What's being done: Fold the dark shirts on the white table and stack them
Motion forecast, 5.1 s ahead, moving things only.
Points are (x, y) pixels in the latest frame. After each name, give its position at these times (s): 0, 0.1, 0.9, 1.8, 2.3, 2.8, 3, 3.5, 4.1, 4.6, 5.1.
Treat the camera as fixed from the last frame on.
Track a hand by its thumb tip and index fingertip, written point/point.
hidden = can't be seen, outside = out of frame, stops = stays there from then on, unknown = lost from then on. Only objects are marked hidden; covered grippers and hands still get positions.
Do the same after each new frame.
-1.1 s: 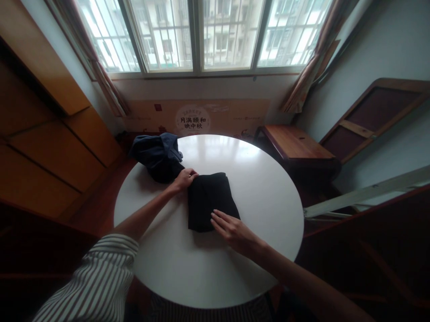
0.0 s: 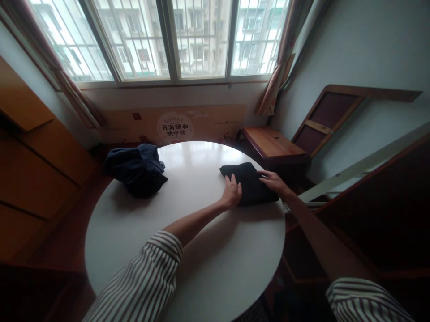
navy button-up shirt: (138, 168) (138, 168) (138, 168) (181, 187) (192, 212) (195, 223) (191, 221) (193, 218) (202, 209) (207, 213) (210, 223)
left hand: (240, 184)/(234, 174) (241, 183)/(238, 173) (202, 189)/(204, 183) (244, 195)/(246, 194) (175, 194)/(179, 196) (176, 171)/(175, 169) (168, 156)/(171, 154) (128, 160)/(127, 166) (184, 204)/(186, 192) (156, 236)/(147, 247) (180, 163)/(179, 162)
right hand: (259, 177)/(254, 171) (259, 176)/(256, 169) (219, 179)/(220, 168) (218, 187)/(220, 170) (217, 214)/(211, 215) (211, 210)/(209, 218) (202, 190)/(215, 175) (236, 174)/(229, 172) (216, 209)/(213, 199) (250, 246)/(239, 248) (226, 176)/(232, 163)

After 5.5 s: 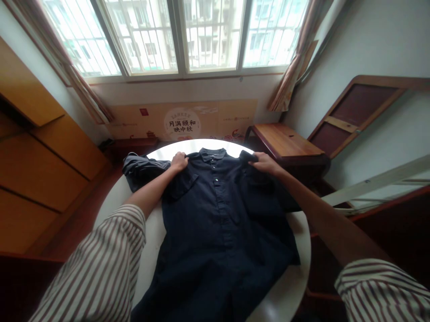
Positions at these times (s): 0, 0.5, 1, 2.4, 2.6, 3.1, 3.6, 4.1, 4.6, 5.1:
navy button-up shirt: (220, 228) (215, 215) (218, 207) (213, 224) (214, 224) (211, 198) (210, 202) (203, 204) (214, 208) (213, 206)
left hand: (187, 158)/(185, 157) (205, 184)/(208, 182) (164, 271)/(177, 269) (197, 159)/(197, 153) (194, 157)/(197, 148) (185, 131)/(182, 122) (183, 289)/(194, 253) (233, 253)/(225, 213) (199, 304)/(213, 263) (155, 252)/(164, 247)
right hand: (247, 163)/(250, 161) (229, 181)/(227, 179) (274, 206)/(281, 197) (227, 165)/(228, 158) (232, 158)/(230, 154) (224, 136)/(224, 132) (260, 233)/(266, 224) (239, 204)/(244, 191) (273, 246)/(275, 218) (255, 237)/(252, 232)

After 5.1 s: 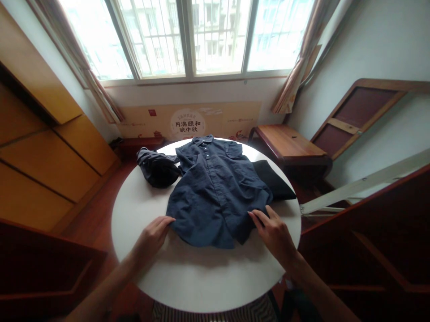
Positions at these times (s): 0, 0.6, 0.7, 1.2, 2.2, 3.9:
navy button-up shirt: (216, 190) (215, 184) (214, 182) (213, 181) (218, 197) (217, 197)
left hand: (167, 225)/(175, 222) (164, 212)/(159, 217) (160, 207)/(155, 214) (151, 217)/(160, 208) (185, 235)/(180, 241) (163, 145)/(159, 145)
right hand: (252, 215)/(249, 213) (269, 208)/(268, 209) (269, 197)/(267, 200) (271, 217)/(264, 217) (256, 246)/(250, 239) (183, 241)/(174, 227)

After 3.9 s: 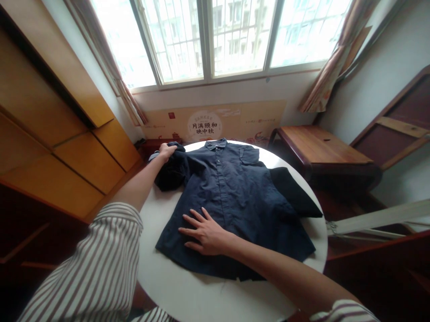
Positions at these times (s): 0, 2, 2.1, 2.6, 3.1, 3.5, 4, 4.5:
left hand: (176, 147)/(173, 148) (213, 198)/(215, 187) (213, 198)/(215, 187) (212, 198)/(215, 187) (209, 210)/(211, 199) (174, 265)/(188, 253) (159, 253)/(176, 249) (151, 264)/(163, 264)
right hand: (186, 247)/(179, 231) (255, 157)/(262, 145) (264, 157)/(275, 145) (254, 161)/(256, 160) (291, 221)/(301, 213) (307, 252)/(301, 242) (310, 247)/(304, 242) (318, 282)/(311, 260)

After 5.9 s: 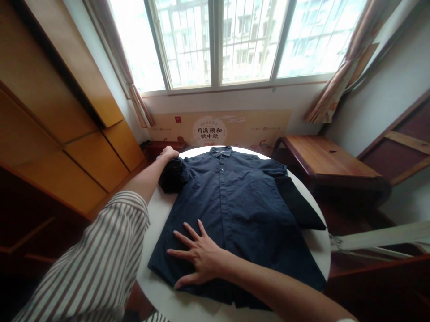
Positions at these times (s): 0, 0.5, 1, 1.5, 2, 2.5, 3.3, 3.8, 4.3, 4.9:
left hand: (181, 152)/(176, 153) (203, 163)/(202, 165) (192, 157)/(189, 158) (211, 171)/(209, 165) (212, 178)/(209, 171) (212, 177)/(209, 171) (212, 177)/(209, 171) (212, 177)/(209, 171) (200, 208)/(204, 206) (148, 261)/(160, 253)
right hand: (179, 290)/(168, 250) (179, 291)/(167, 251) (180, 290)/(168, 252) (173, 313)/(158, 283) (255, 166)/(255, 170) unknown

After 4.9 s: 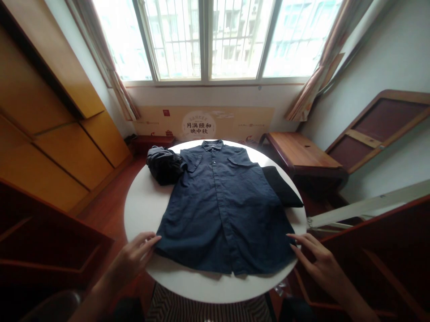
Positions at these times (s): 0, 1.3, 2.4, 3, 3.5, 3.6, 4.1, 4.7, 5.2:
navy button-up shirt: (220, 202) (221, 206) (223, 206) (245, 213) (241, 216) (240, 215) (246, 215) (246, 212) (243, 212)
left hand: (151, 248)/(162, 239) (170, 251)/(168, 249) unknown
right hand: (293, 246)/(287, 236) (229, 199)/(226, 198) (187, 227)/(195, 240) (279, 219)/(275, 210) (275, 220)/(275, 214) (273, 219)/(271, 212) (290, 218)/(281, 218) (296, 233)/(294, 237) (287, 230)/(286, 220)

